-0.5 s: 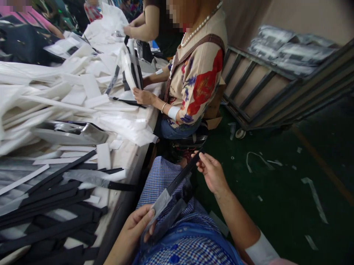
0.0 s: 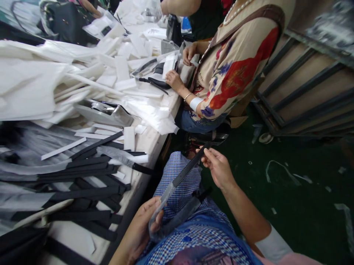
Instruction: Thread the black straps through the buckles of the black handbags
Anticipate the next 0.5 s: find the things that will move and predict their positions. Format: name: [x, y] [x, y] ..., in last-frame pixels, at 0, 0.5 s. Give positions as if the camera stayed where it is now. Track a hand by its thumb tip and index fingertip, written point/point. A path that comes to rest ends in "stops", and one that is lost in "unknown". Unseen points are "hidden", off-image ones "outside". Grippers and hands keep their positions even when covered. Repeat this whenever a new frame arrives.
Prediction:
black strap in clear plastic sleeve: [165, 199] [160, 204]
left hand: [161, 200]/[163, 210] [146, 215]/[152, 203]
right hand: [204, 148]/[200, 147] [209, 185]/[205, 172]

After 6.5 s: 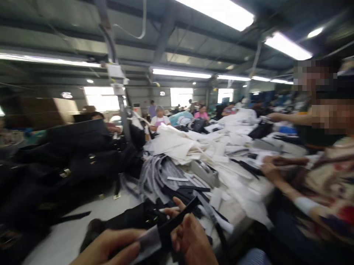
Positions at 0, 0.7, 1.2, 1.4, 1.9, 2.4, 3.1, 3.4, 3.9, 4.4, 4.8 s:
black strap in clear plastic sleeve: [155, 239] [169, 260] outside [172, 264] outside outside outside outside outside outside outside
black handbag with gold clasp: [124, 225] [124, 225] [124, 225] [124, 225] [124, 225] [124, 225] [136, 245] [141, 243] [146, 244] [150, 246] [150, 245]

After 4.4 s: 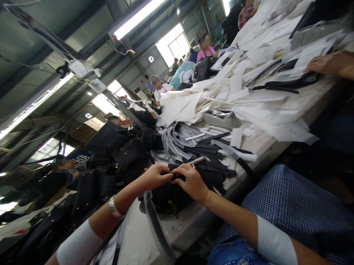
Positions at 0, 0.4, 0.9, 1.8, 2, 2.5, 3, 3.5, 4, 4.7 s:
black strap in clear plastic sleeve: [154, 219] [155, 221] [155, 229] [163, 236] [166, 238] [167, 238] [169, 242] [168, 247] [169, 243] [170, 241]
black handbag with gold clasp: [170, 193] [172, 192] [171, 195] [173, 197] [172, 199] stops
left hand: [175, 175]/[170, 182] [175, 173]/[171, 170] [174, 179]/[175, 170] [178, 191]/[176, 184] [178, 193]/[176, 186] [179, 194]/[178, 187] [176, 194]/[176, 189] [173, 192]/[171, 192] [174, 194]/[171, 194] [175, 190]/[172, 191]
right hand: [174, 179]/[173, 173] [176, 177]/[176, 170] [178, 176]/[174, 175] [191, 180]/[190, 181] [202, 175]/[201, 176] [184, 183]/[186, 183] [185, 185]/[186, 185] [181, 190]/[183, 189] [180, 191]/[183, 190] [181, 186]/[184, 190]

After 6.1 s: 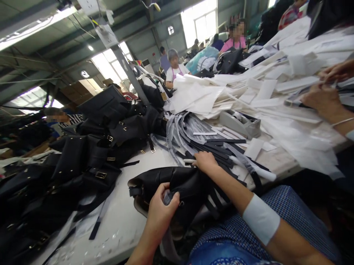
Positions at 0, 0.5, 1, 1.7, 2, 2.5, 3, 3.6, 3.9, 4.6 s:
black strap in clear plastic sleeve: [168, 236] [168, 242] [169, 248] [171, 245] [171, 245] [171, 247] [173, 250] [177, 254] [177, 249] [169, 240]
black handbag with gold clasp: [170, 194] [169, 194] [166, 197] [165, 197] [164, 197] [164, 198] [163, 198] [162, 198] [163, 193] [168, 189]
awl with white wrapped handle: [191, 161] [207, 149] [200, 188] [202, 194] [201, 193] [206, 194] [197, 200] [196, 203] [188, 210] hidden
left hand: [179, 191]/[176, 188] [179, 192]/[176, 189] [178, 194]/[177, 192] [179, 194]/[176, 191] [178, 195]/[176, 192] [178, 194]/[177, 192] [178, 197]/[177, 198] [180, 202]/[181, 200] [180, 204]/[181, 199] [175, 188]/[178, 181]
right hand: [194, 162]/[196, 159] [203, 153]/[205, 153] [191, 198]/[191, 201] [191, 199]/[187, 199] [189, 199]/[186, 199] [192, 199]/[190, 200] [189, 205]/[186, 207] [189, 208]/[185, 206] [189, 212]/[184, 210] unknown

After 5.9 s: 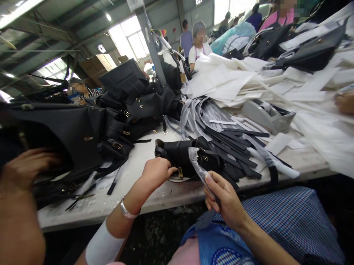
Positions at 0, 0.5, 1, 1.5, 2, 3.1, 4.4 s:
black strap in clear plastic sleeve: [204, 177] [206, 178] [205, 175] [203, 168] [195, 186] [194, 212] [187, 202]
black handbag with gold clasp: [185, 158] [189, 160] [189, 158] [184, 156] [183, 158] [186, 168] [176, 165]
left hand: [174, 168]/[168, 173] [179, 169]/[178, 170] unknown
right hand: [206, 176]/[205, 185] [208, 179]/[209, 190] [208, 179]/[208, 189] [195, 172]/[198, 176] [184, 157]/[178, 163] [182, 169]/[181, 174] [178, 169]/[180, 173]

